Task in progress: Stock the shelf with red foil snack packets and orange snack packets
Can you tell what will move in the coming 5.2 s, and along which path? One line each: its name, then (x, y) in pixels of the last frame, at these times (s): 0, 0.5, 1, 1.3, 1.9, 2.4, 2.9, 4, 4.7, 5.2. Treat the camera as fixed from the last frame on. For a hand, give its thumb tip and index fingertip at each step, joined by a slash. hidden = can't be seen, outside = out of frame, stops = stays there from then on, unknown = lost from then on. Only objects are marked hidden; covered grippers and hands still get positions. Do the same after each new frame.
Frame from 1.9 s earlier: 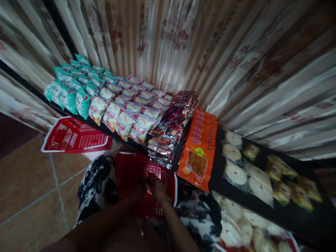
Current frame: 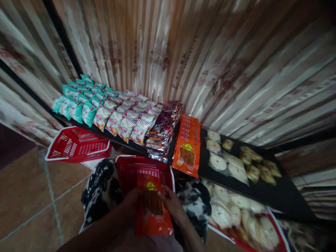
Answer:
orange snack packet: (153, 204) (170, 208) (187, 171) (187, 167) (186, 167) (185, 169) (186, 171) (187, 172) (184, 168) (184, 168)
left hand: (148, 195)/(154, 192) (174, 205)/(174, 195) (184, 169)/(180, 152) (186, 161)/(182, 150) (186, 162)/(183, 152) (195, 156)/(193, 147) (194, 157)/(192, 147) (193, 154)/(192, 147) (188, 143)/(185, 134) (188, 142)/(183, 134)
right hand: (159, 191)/(157, 186) (186, 206)/(186, 193) (203, 171)/(201, 165) (200, 162)/(198, 158) (199, 161)/(197, 157) (199, 161)/(197, 158) (206, 156)/(201, 154) (204, 149)/(201, 147) (210, 141)/(205, 139) (207, 140)/(203, 139)

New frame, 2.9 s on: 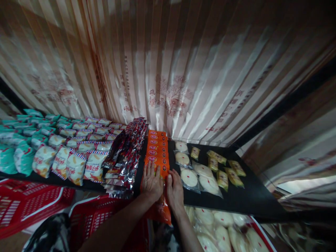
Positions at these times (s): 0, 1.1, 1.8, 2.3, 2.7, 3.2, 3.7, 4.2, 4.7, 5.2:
left hand: (162, 177)/(159, 166) (161, 175)/(159, 166) (155, 161)/(151, 152) (155, 160)/(149, 153) (154, 160)/(148, 153) (152, 160)/(147, 152) (155, 154)/(150, 147) stops
right hand: (170, 175)/(169, 171) (167, 168)/(168, 163) (172, 156)/(172, 153) (169, 155)/(169, 153) (167, 154)/(168, 153) (167, 154)/(168, 153) (169, 154)/(168, 153) (166, 154)/(167, 152) (167, 149)/(168, 148) (166, 139)/(165, 138)

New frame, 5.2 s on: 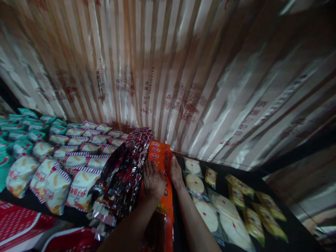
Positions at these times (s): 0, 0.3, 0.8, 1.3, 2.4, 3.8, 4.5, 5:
left hand: (158, 171)/(153, 163) (159, 171)/(153, 163) (159, 171)/(152, 163) (154, 173)/(154, 163) (158, 171)/(152, 163) outside/(153, 234) outside/(148, 234) outside/(148, 235)
right hand: (174, 156)/(171, 153) (173, 157)/(171, 154) (171, 157)/(171, 153) (149, 153)/(146, 150) (171, 172)/(168, 166) (178, 229)/(175, 212) (188, 221)/(183, 201) (188, 215)/(183, 197)

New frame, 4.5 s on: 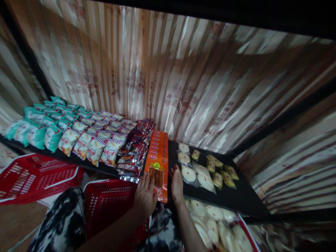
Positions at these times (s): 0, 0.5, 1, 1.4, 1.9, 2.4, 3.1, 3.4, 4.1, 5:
left hand: (157, 191)/(154, 179) (158, 197)/(154, 179) (157, 197)/(154, 179) (157, 195)/(154, 179) (159, 185)/(156, 171) (159, 184)/(156, 171) (158, 185)/(156, 171) (158, 185)/(157, 172) (148, 218)/(155, 208) outside
right hand: (178, 171)/(176, 165) (178, 167)/(176, 163) (180, 168)/(178, 163) (179, 168)/(177, 163) (176, 153)/(177, 151) (176, 152)/(177, 150) (176, 153)/(177, 151) (182, 161)/(180, 156) (174, 199)/(170, 191) (194, 245)/(190, 231)

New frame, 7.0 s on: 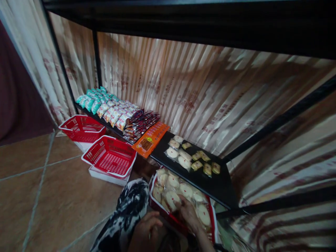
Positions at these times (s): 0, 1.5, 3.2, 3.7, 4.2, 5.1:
round rice cracker packet with red label: (173, 200) (164, 163) (167, 136) (168, 137) (172, 134) (173, 133)
clear packet of round white crackers: (178, 139) (178, 139) (179, 138) (186, 143) stops
left hand: (154, 229)/(163, 229) (159, 161)/(161, 162) (166, 133)/(165, 131) (166, 134)/(167, 133) (170, 131)/(171, 129) (172, 137)/(175, 134)
right hand: (175, 201)/(173, 198) (167, 170)/(165, 166) (171, 140)/(174, 136) (177, 145)/(180, 143) (175, 133)/(174, 135) (177, 134)/(177, 136)

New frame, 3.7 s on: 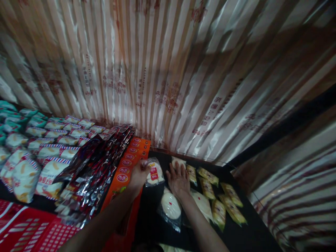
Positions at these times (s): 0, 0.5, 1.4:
round rice cracker packet with red label: (153, 173) (157, 163) (156, 152)
left hand: (149, 167)/(149, 163) (153, 158)/(153, 152) (157, 164)/(160, 155)
right hand: (168, 173)/(171, 165) (162, 161)/(160, 160) (162, 151)/(162, 153)

